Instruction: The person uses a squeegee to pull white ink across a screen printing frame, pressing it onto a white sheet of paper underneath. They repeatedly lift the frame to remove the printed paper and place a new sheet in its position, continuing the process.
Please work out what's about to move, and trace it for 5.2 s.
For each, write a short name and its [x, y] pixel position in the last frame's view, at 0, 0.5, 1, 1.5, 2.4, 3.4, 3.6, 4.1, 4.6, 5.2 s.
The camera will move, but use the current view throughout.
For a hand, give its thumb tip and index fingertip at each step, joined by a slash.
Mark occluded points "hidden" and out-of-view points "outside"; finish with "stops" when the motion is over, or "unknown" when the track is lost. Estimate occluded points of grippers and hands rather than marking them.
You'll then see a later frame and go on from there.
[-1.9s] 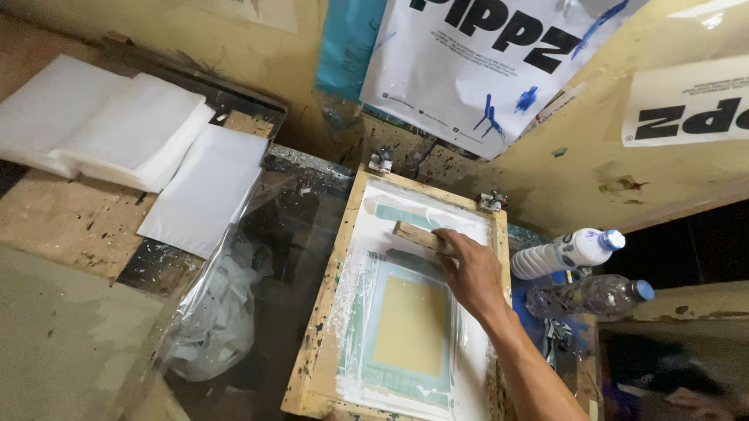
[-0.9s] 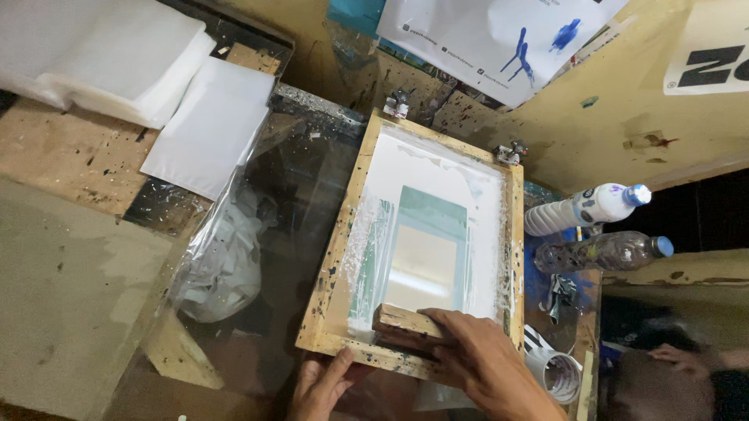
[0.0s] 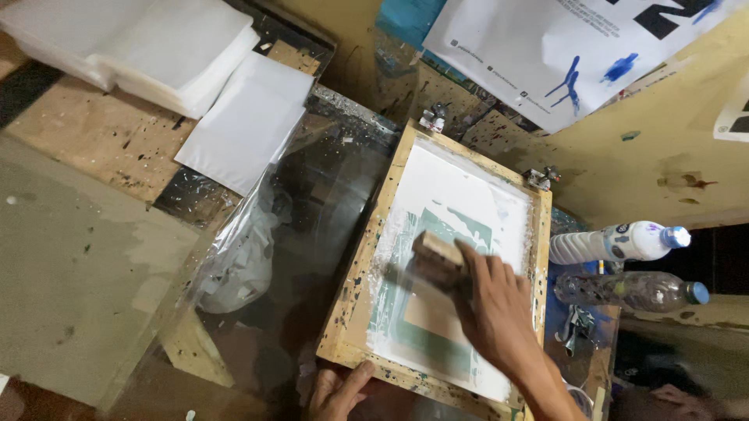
wooden-handled squeegee: [445, 257] [432, 270] [457, 227] [448, 345] [432, 339] [451, 284] [429, 321] [437, 267] [438, 289] [433, 310]
left hand: [365, 375]/[364, 386] [367, 372]/[358, 397] [363, 375]/[353, 361] [359, 375]/[346, 363] [358, 376]/[348, 385] [364, 377]/[356, 366] [362, 376]/[355, 367] [362, 379]/[357, 376] stops
right hand: [459, 298]/[461, 250] [447, 312]/[447, 263] [466, 264]/[470, 222] [457, 393]/[457, 332] [455, 388]/[440, 326] [454, 319]/[464, 274] [442, 364]/[441, 308] [444, 300]/[448, 262] [444, 317]/[451, 278] [442, 344]/[446, 299]

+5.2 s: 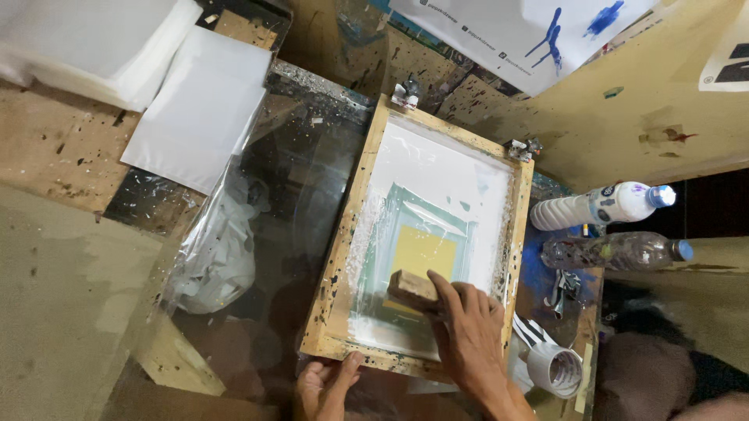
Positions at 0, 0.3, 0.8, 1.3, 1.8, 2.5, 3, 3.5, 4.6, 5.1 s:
wooden-handled squeegee: [421, 292] [412, 290] [435, 197] [561, 285] outside outside outside outside [479, 207] [437, 217]
wooden screen printing frame: [426, 240] [426, 240] [426, 240] [478, 237] [709, 188] [721, 195] [724, 208] [703, 218] hidden [435, 248]
white printed sheet: hidden hidden hidden hidden [432, 273] [427, 273] [433, 270] [460, 293] [190, 259] [190, 259]
left hand: [357, 362]/[350, 365] [357, 365]/[351, 364] [359, 371]/[353, 372] [397, 388]/[392, 353] [419, 220]/[419, 207] [409, 217]/[407, 219] [414, 220]/[409, 221] [419, 242]/[419, 240] unknown
right hand: [433, 325]/[434, 281] [436, 323]/[426, 280] [442, 229]/[444, 189] [542, 327]/[601, 271] outside outside outside outside [480, 239]/[498, 195] [450, 253]/[448, 210]

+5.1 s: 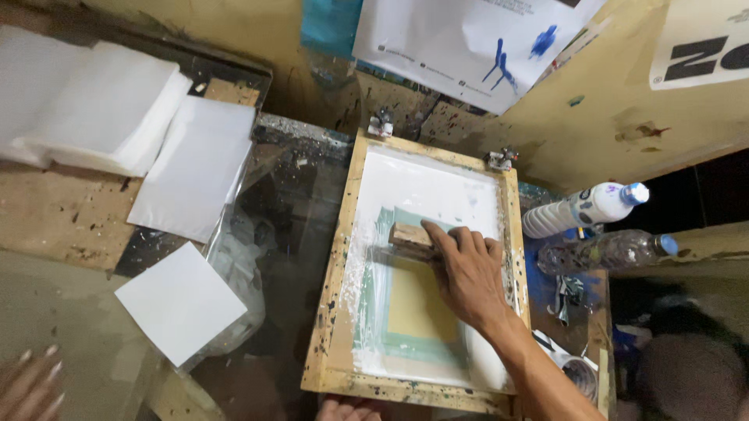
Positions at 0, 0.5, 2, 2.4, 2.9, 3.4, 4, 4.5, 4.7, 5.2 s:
wooden-handled squeegee: [419, 240] [399, 334] [689, 113] [707, 118] [700, 134] [690, 139] [696, 152] [684, 170] [603, 279] [429, 347]
wooden screen printing frame: [424, 271] [424, 271] [490, 178] [491, 174] [497, 189] [490, 191] [490, 194] [492, 222] [487, 252] [426, 270]
white printed sheet: hidden hidden [418, 293] [412, 295] [413, 297] [411, 296] [417, 296] [308, 306] [202, 308] [202, 308]
right hand: [436, 272]/[428, 231] [426, 365]/[411, 320] [684, 144]/[723, 129] [684, 130]/outside [664, 165]/outside [652, 173]/outside [665, 175]/outside [639, 226]/outside [588, 307]/[698, 274] [446, 398]/[448, 329]

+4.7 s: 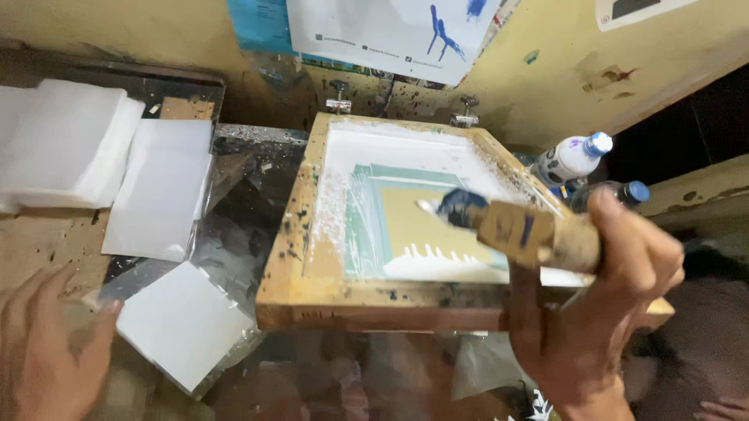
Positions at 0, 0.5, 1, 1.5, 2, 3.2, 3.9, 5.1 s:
wooden-handled squeegee: [527, 232] [407, 326] [385, 200] [389, 312] [383, 267] [574, 26] [593, 46] [513, 280]
wooden screen printing frame: [433, 222] [407, 250] [405, 249] [396, 244] [396, 244] [414, 141] [419, 147] [407, 218]
white printed sheet: hidden hidden hidden hidden hidden [392, 276] [393, 279] [115, 311]
left hand: [125, 311]/[98, 280] [323, 394]/[359, 397] [349, 402]/[346, 395] [361, 389]/[353, 383] [362, 392]/[351, 381] [367, 228]/[368, 215] [373, 234]/[372, 229] [132, 350]/[96, 332]
right hand: [519, 262]/[612, 211] [429, 373]/[422, 305] [406, 227]/[394, 191] [423, 330]/[399, 293] [410, 290]/[393, 255] [582, 56]/[609, 14] [574, 76]/outside [508, 308]/[589, 274]

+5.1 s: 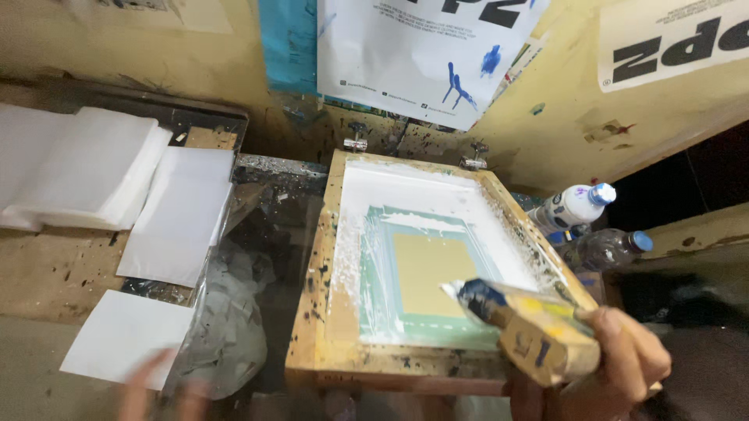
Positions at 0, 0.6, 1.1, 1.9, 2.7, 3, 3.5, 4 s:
wooden-handled squeegee: [538, 331] [414, 208] [400, 253] [392, 334] [434, 306] [583, 336] [608, 99] [609, 125]
wooden screen printing frame: [433, 263] [421, 282] [415, 290] [401, 286] [401, 286] [424, 267] [436, 192] [436, 198]
right hand: [533, 358]/[614, 329] [434, 238]/[426, 193] [425, 281]/[411, 242] [424, 358]/[403, 323] [437, 330]/[454, 291] [545, 317]/[602, 333] [612, 133]/[618, 141] [616, 134]/[614, 174]

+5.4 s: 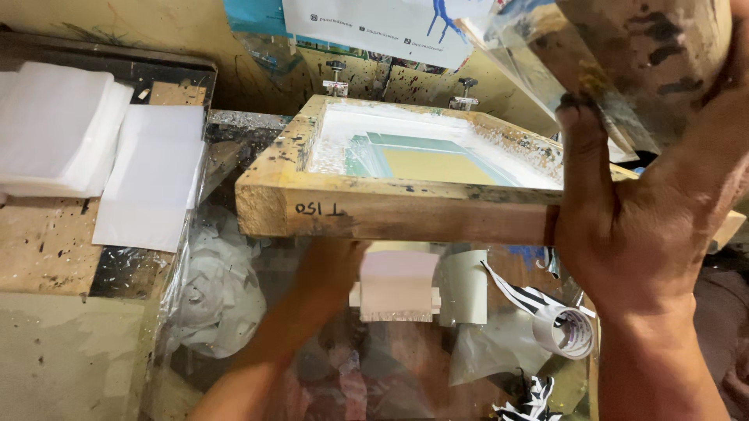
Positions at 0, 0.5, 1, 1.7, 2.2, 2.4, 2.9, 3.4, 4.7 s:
wooden-handled squeegee: [609, 64] [515, 255] [395, 317] [384, 231] [383, 295] [381, 271] [374, 194] [545, 130] [638, 36]
wooden screen printing frame: [439, 170] [413, 222] [410, 246] [396, 241] [392, 236] [392, 236] [392, 236] [425, 187] [425, 130]
white printed sheet: [397, 282] [111, 322] [111, 322] hidden hidden hidden hidden hidden hidden
white printed sheet: hidden hidden hidden hidden hidden hidden hidden [360, 302] [394, 272]
left hand: [365, 252]/[358, 270] [84, 346]/[29, 328] [335, 398]/[349, 398] [363, 389]/[337, 366] [362, 385]/[343, 365] [361, 385]/[343, 366] [362, 384]/[343, 367] [360, 313]/[365, 283] [375, 226]/[377, 221]
right hand: [585, 114]/[735, 6] [506, 289]/[601, 237] [437, 345]/[408, 296] [404, 258]/[393, 220] [419, 317]/[397, 284] [407, 293]/[393, 260] [396, 219]/[385, 184] [573, 233]/[564, 181] [596, 35]/outside

